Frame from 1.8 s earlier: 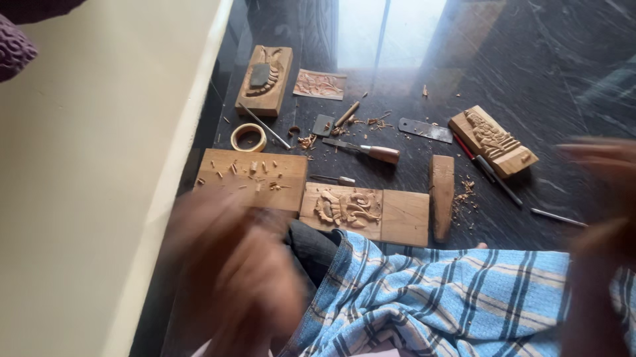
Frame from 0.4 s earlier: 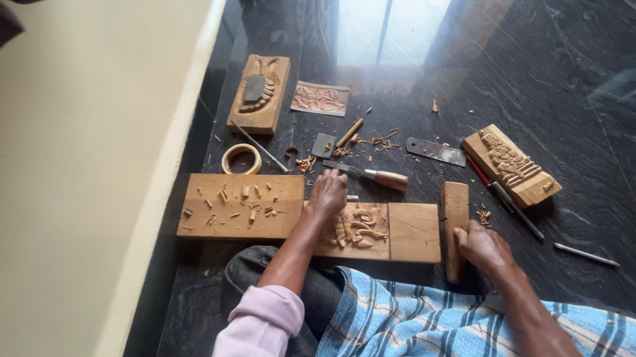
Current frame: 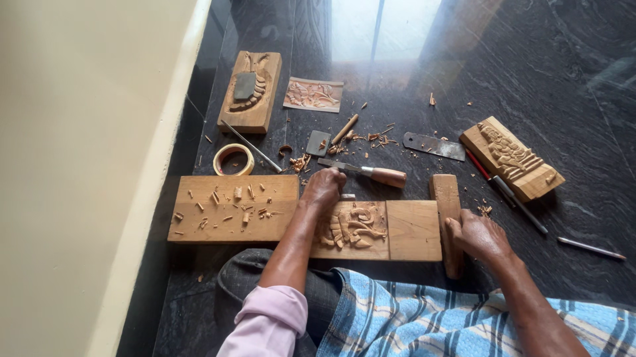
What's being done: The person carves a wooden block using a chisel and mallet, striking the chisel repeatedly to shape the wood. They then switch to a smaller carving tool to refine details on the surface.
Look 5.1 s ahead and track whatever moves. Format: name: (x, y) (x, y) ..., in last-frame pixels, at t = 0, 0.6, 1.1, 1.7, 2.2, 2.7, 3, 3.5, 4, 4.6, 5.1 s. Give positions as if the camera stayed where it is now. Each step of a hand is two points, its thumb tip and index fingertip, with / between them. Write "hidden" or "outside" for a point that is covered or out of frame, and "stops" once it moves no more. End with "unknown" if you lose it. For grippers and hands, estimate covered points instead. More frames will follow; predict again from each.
wooden block mallet: (447, 223) (442, 222) (440, 222) (458, 216) (480, 229) (476, 229) (480, 226) (520, 227) (550, 269) (386, 206) (463, 213)
small slim carving chisel: (345, 196) (342, 189) (345, 189) (336, 177) (347, 191) (338, 195) (340, 195) (346, 195) (345, 193) (355, 198) (347, 191)
left hand: (339, 181)/(343, 189) (335, 192)/(343, 190) (341, 190)/(346, 190) (340, 159)/(342, 155) (355, 198)/(354, 195) (351, 200)/(358, 194) (358, 198)/(361, 194) (363, 199)/(365, 197) (360, 198)/(363, 194) (362, 200)/(366, 198) (363, 195)/(365, 193)
right hand: (449, 219)/(461, 224) (440, 244)/(457, 208) (438, 243)/(453, 211) (454, 228)/(459, 219) (466, 233)/(467, 222) (460, 234)/(463, 220) (463, 233)/(468, 215) (469, 235)/(490, 197) (458, 235)/(493, 199) (405, 189)/(394, 163) (455, 216)/(472, 175)

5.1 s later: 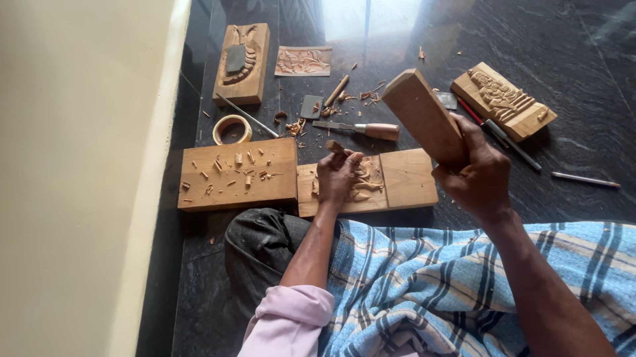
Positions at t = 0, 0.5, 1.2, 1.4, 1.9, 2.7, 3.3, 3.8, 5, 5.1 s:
wooden block mallet: (429, 124) (424, 124) (372, 132) (386, 125) (509, 143) (487, 153) (476, 146) (446, 153) (454, 152) (465, 147)
small slim carving chisel: (340, 152) (344, 154) (348, 157) (348, 156) (399, 141) (385, 159) (382, 157) (381, 157) (394, 154) (400, 160)
left hand: (355, 155)/(358, 153) (359, 158)/(360, 157) (360, 160)/(363, 160) (361, 156)/(363, 159) (397, 157)/(396, 138) (401, 156)/(399, 140) (400, 156)/(399, 142) (399, 156)/(399, 143) (407, 155)/(409, 144) (417, 156)/(417, 144)
right hand: (441, 158)/(452, 113) (438, 160)/(447, 114) (399, 152)/(396, 117) (413, 152)/(414, 114) (491, 175)/(505, 159) (475, 178)/(482, 166) (460, 180)/(481, 154) (439, 191)/(457, 138) (447, 188)/(472, 140) (448, 178)/(475, 133)

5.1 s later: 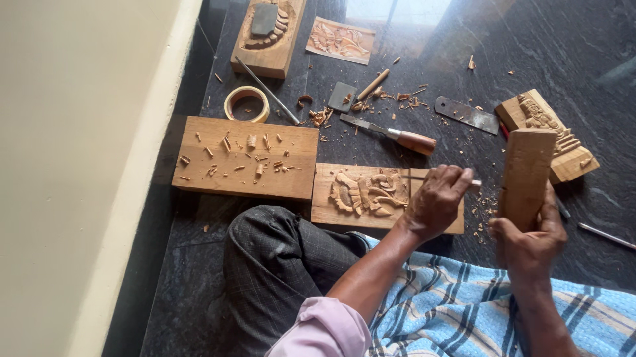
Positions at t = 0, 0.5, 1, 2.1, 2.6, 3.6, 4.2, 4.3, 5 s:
wooden block mallet: (524, 186) (517, 185) (490, 187) (489, 188) (494, 187) (487, 163) (509, 157) (499, 157) (509, 157)
small slim carving chisel: (442, 180) (421, 173) (423, 175) (425, 178) (424, 169) (423, 160) (421, 161) (421, 160) (368, 130)
left hand: (463, 182)/(466, 168) (441, 176)/(442, 156) (439, 178)/(442, 162) (449, 185)/(450, 178) (442, 170)/(443, 154) (434, 158)/(436, 141) (435, 157)/(435, 139) (435, 156)/(435, 138) (380, 127)/(380, 114)
right hand: (493, 215)/(541, 175) (490, 218)/(533, 175) (479, 223)/(518, 180) (472, 226)/(515, 181) (474, 223)/(518, 178) (478, 202)/(504, 150) (491, 194)/(529, 146) (487, 196)/(519, 148) (488, 191)/(526, 147)

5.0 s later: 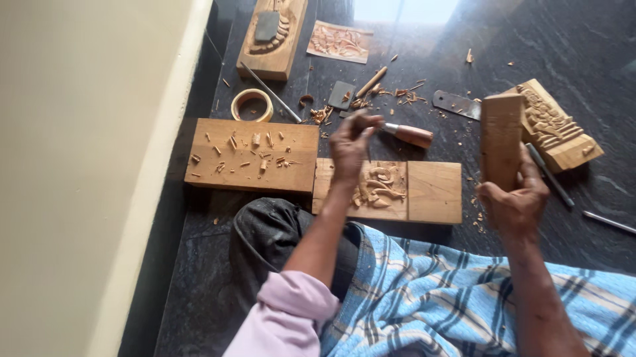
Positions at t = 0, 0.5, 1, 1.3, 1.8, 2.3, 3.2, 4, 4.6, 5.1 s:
wooden block mallet: (501, 149) (499, 151) (494, 154) (490, 153) (477, 141) (383, 107) (397, 92) (402, 87) (392, 115) (420, 106)
small slim carving chisel: (362, 129) (347, 148) (354, 148) (356, 147) (358, 147) (359, 146) (348, 141) (363, 139) (371, 145) (360, 142)
left hand: (374, 126)/(373, 113) (362, 156)/(358, 155) (370, 156)/(370, 153) (373, 156)/(373, 152) (374, 155)/(374, 152) (376, 155)/(376, 152) (370, 144)/(370, 143) (377, 150)/(377, 149) stops
right hand: (482, 184)/(518, 139) (481, 186)/(514, 143) (477, 188)/(508, 148) (476, 190)/(506, 149) (463, 187)/(496, 133) (389, 128)/(396, 90) (397, 124)/(417, 75) (404, 118)/(422, 67) (411, 126)/(401, 101) (438, 139)/(444, 92)

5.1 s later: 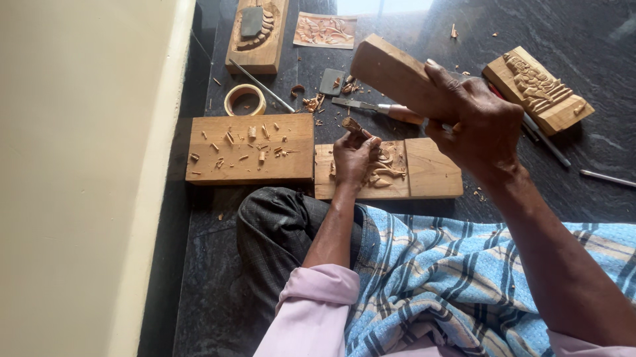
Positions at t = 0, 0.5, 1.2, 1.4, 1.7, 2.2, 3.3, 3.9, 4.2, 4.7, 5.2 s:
wooden block mallet: (409, 81) (402, 80) (385, 103) (396, 87) (409, 89) (451, 113) (392, 103) (438, 107) (429, 106) (417, 103) (384, 98)
small slim carving chisel: (358, 130) (360, 131) (371, 134) (372, 137) (359, 131) (358, 134) (369, 138) (362, 136) stops
right hand: (431, 112)/(431, 64) (426, 113)/(424, 64) (406, 114)/(397, 83) (415, 106)/(409, 78) (434, 111)/(432, 76) (469, 142)/(481, 99) (421, 113)/(413, 87) (462, 136)/(469, 97) (453, 133)/(461, 93) (445, 129)/(451, 92) (410, 110)/(400, 85)

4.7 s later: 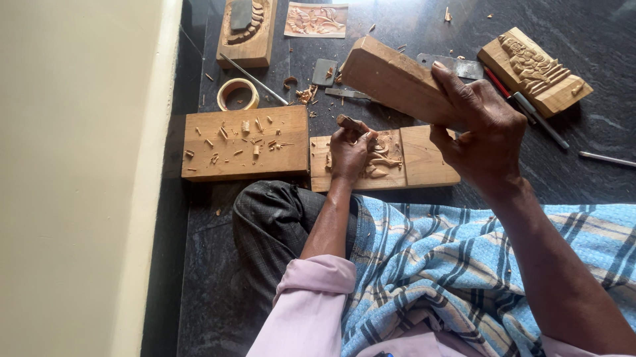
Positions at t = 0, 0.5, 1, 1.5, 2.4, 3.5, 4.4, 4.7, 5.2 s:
wooden block mallet: (405, 86) (372, 83) (364, 95) (506, 120) (527, 140) (463, 139) (462, 140) (480, 136) (475, 134)
small slim carving chisel: (353, 125) (355, 124) (363, 126) (343, 108) (415, 132) (411, 131) (410, 134) (418, 134) (412, 127)
left hand: (370, 132)/(371, 130) (372, 132)/(372, 130) (378, 134)/(375, 131) (356, 113)/(356, 96) (435, 131)/(433, 118) (426, 131)/(429, 123) (423, 136)/(427, 129) (435, 133)/(437, 127) (426, 125)/(426, 102)
right hand: (436, 111)/(440, 72) (400, 94)/(388, 68) (384, 105)/(374, 81) (493, 163)/(520, 116) (495, 160)/(511, 151) (453, 168)/(495, 122) (448, 169)/(487, 122) (455, 163)/(486, 123) (451, 165)/(488, 119)

